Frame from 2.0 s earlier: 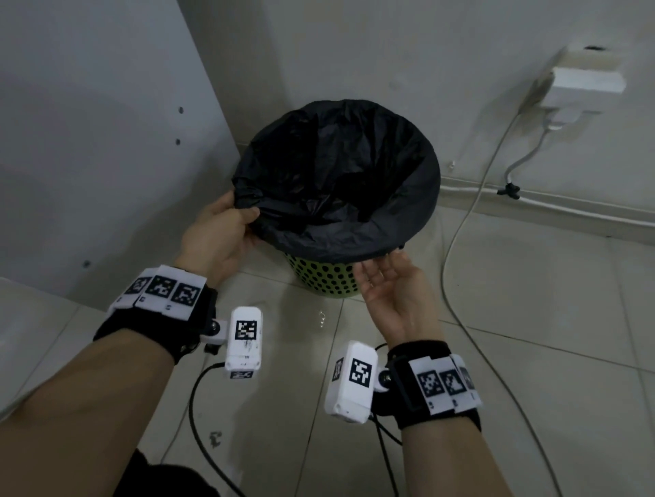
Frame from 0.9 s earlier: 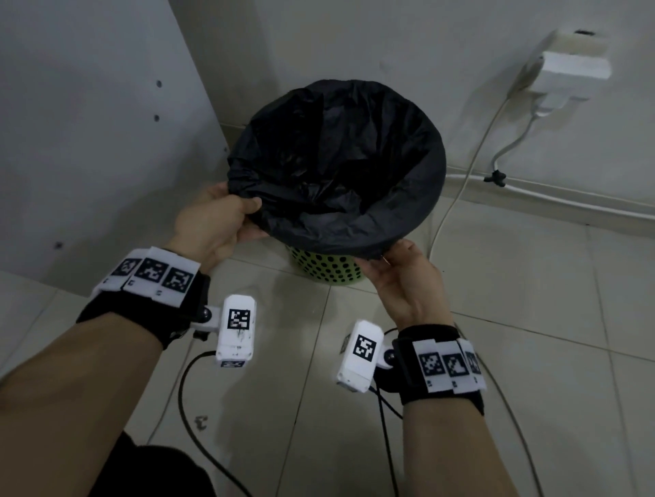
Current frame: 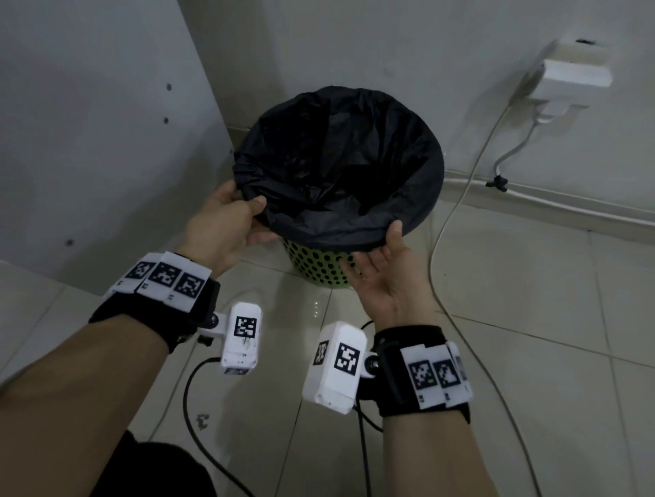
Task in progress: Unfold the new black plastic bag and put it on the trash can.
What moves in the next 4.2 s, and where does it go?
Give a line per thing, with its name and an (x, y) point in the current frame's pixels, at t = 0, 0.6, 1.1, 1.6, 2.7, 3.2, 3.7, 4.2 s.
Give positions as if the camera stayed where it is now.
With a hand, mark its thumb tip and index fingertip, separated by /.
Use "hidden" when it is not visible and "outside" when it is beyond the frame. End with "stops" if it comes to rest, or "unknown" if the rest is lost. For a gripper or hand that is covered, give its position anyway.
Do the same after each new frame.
green perforated trash can: (323, 262) (316, 254) (315, 260) (319, 259) (325, 257) (333, 258) (335, 259) (340, 258)
black plastic trash bag: (339, 168) (337, 162) (338, 168) (352, 167) (348, 164) (356, 164) stops
left hand: (264, 198)/(265, 180) (281, 210)/(276, 199) (261, 189)/(269, 183) (276, 208)/(281, 195) (282, 198)/(282, 193) (290, 201)/(290, 188) (283, 202)/(292, 185) (287, 199)/(290, 178)
right hand: (390, 222)/(367, 228) (356, 218)/(340, 225) (365, 223)/(350, 234) (370, 222)/(358, 226) (370, 228)/(363, 226) (375, 229)/(379, 228) (389, 242)/(380, 234) (393, 249)/(394, 233)

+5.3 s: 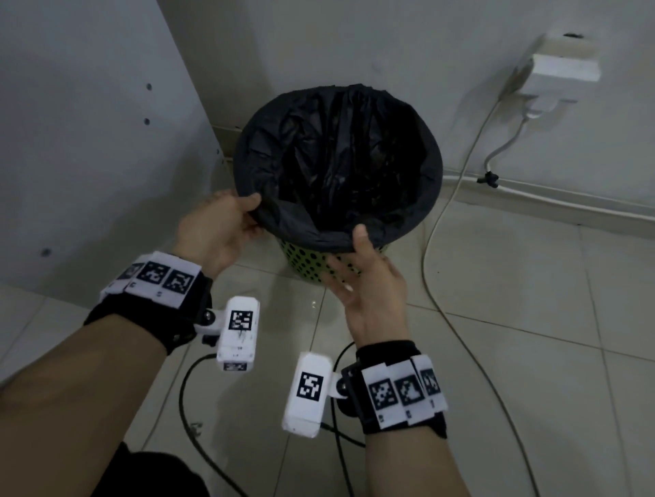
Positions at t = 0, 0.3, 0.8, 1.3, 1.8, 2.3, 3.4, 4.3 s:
green perforated trash can: (315, 260) (313, 260) (309, 257) (311, 258) (327, 262) (331, 257) (334, 265) (332, 269)
black plastic trash bag: (338, 167) (343, 166) (336, 163) (340, 163) (344, 165) (343, 161) (354, 168) (343, 173)
left hand: (261, 196)/(262, 195) (279, 207)/(271, 207) (288, 202)/(273, 199) (272, 202)/(260, 193) (270, 200)/(265, 186) (274, 208)/(266, 199) (280, 196)/(278, 189) (276, 212)/(272, 201)
right hand: (353, 233)/(346, 239) (353, 229)/(348, 225) (341, 230)/(339, 228) (347, 230)/(346, 223) (395, 225)/(386, 217) (388, 231)/(385, 230) (392, 225)/(387, 221) (394, 227)/(381, 226)

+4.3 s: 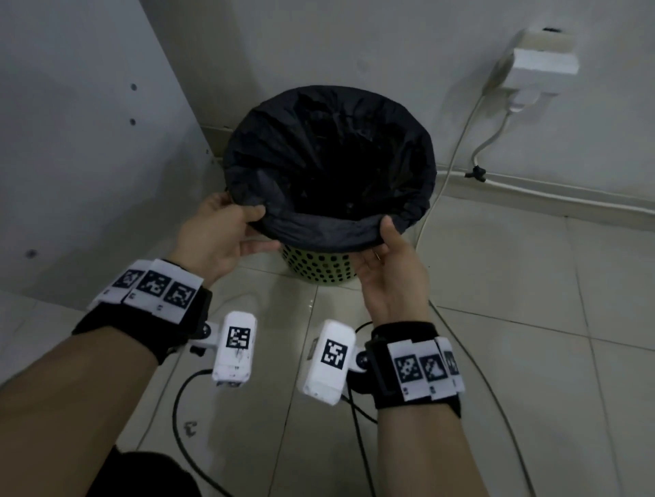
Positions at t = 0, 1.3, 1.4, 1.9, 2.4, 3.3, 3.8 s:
green perforated trash can: (321, 263) (361, 209) (363, 223) (403, 336) (404, 323) (412, 320) (415, 317)
black plastic trash bag: (330, 168) (362, 197) (363, 214) (419, 330) (412, 313) (421, 312) (429, 310)
left hand: (264, 208)/(261, 198) (273, 221)/(271, 193) (279, 224)/(281, 193) (289, 273)/(309, 235) (282, 270)/(304, 232) (297, 268)/(318, 233) (303, 264)/(321, 231)
right hand: (381, 221)/(369, 220) (494, 119)/(485, 143) (394, 99)/(395, 109) (337, 292)/(360, 250) (316, 309)/(315, 302) (395, 274)/(402, 270) (386, 305)/(394, 301)

